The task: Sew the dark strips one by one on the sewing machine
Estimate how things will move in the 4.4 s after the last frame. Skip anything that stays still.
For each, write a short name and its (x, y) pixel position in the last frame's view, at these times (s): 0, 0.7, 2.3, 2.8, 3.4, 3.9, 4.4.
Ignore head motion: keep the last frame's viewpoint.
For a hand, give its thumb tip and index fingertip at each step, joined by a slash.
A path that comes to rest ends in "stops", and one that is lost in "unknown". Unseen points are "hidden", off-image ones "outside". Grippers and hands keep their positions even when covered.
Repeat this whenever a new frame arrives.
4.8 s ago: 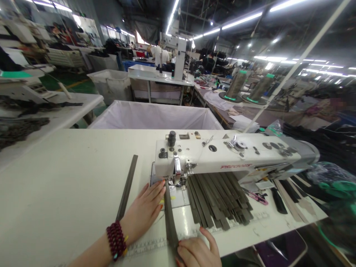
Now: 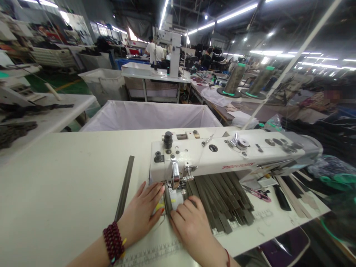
dark olive fabric strip: (167, 200) (166, 192) (97, 210) stops
dark olive fabric strip: hidden hidden (168, 229) (169, 228) (171, 225) (169, 208) (167, 197)
left hand: (162, 207)/(165, 190) (162, 206)/(166, 190) (162, 213)/(169, 199) (161, 209)/(167, 194) (161, 203)/(166, 190) stops
right hand: (174, 215)/(173, 216) (173, 198)/(173, 202) unknown

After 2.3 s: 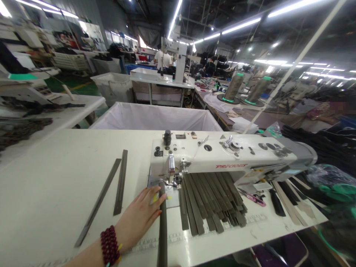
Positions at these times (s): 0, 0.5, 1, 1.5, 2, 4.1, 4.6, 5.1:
dark olive fabric strip: (163, 222) (165, 222) (166, 219) (166, 203) (164, 193) (160, 223) (164, 219) (166, 222)
left hand: (158, 208)/(166, 195) (158, 204)/(164, 191) (158, 199)/(164, 186) (159, 198)/(164, 185) (159, 198)/(164, 185) (149, 210)/(154, 203) (154, 201)/(164, 190) (156, 200)/(164, 188)

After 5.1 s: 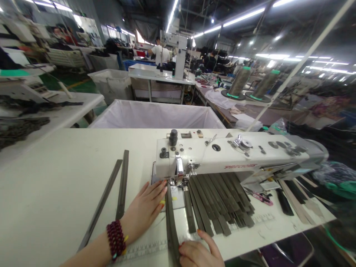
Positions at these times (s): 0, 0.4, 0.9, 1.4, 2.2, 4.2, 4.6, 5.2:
dark olive fabric strip: (171, 224) (171, 210) (169, 198) (168, 191) (167, 184) (125, 184) stops
dark olive fabric strip: hidden hidden hidden hidden (202, 213) (170, 224) (172, 219) (171, 204)
left hand: (161, 202)/(169, 189) (162, 200)/(168, 188) (162, 198)/(167, 188) (163, 198)/(168, 185) (163, 177)/(171, 176) (160, 205)/(168, 192) (162, 203)/(169, 188) (164, 201)/(168, 185)

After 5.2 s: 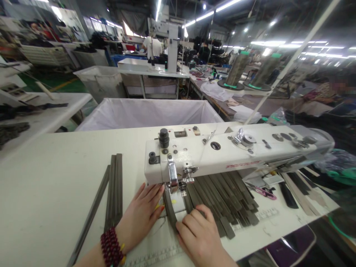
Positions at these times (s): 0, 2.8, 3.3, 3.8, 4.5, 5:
dark olive fabric strip: (169, 208) (167, 233) (170, 229) (171, 232) (169, 210) (166, 199)
left hand: (162, 205)/(166, 188) (155, 216)/(163, 200) (161, 214)/(166, 196) (162, 212)/(166, 194) (162, 206)/(167, 190) (162, 207)/(166, 192)

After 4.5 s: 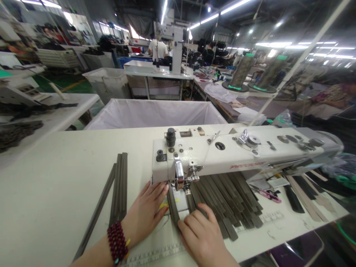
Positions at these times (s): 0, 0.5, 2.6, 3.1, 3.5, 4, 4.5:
dark olive fabric strip: (173, 208) (171, 198) (133, 182) stops
dark olive fabric strip: (191, 204) hidden hidden (174, 234) (175, 229) (175, 217) (172, 201)
left hand: (166, 204)/(171, 189) (166, 205)/(169, 191) (146, 215)/(158, 198) (163, 211)/(169, 194) (163, 211)/(169, 193) (165, 209)/(170, 191) (164, 207)/(170, 190)
right hand: (184, 225)/(179, 224) (176, 204)/(177, 209) unknown

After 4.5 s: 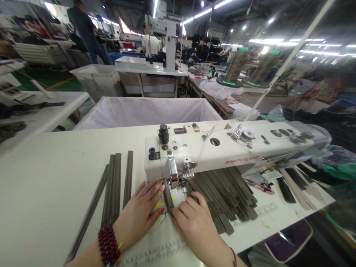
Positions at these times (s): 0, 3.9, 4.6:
dark olive fabric strip: (169, 200) (173, 223) (169, 203)
right hand: (176, 212)/(175, 215) (192, 253)/(188, 262) (178, 217)/(177, 223)

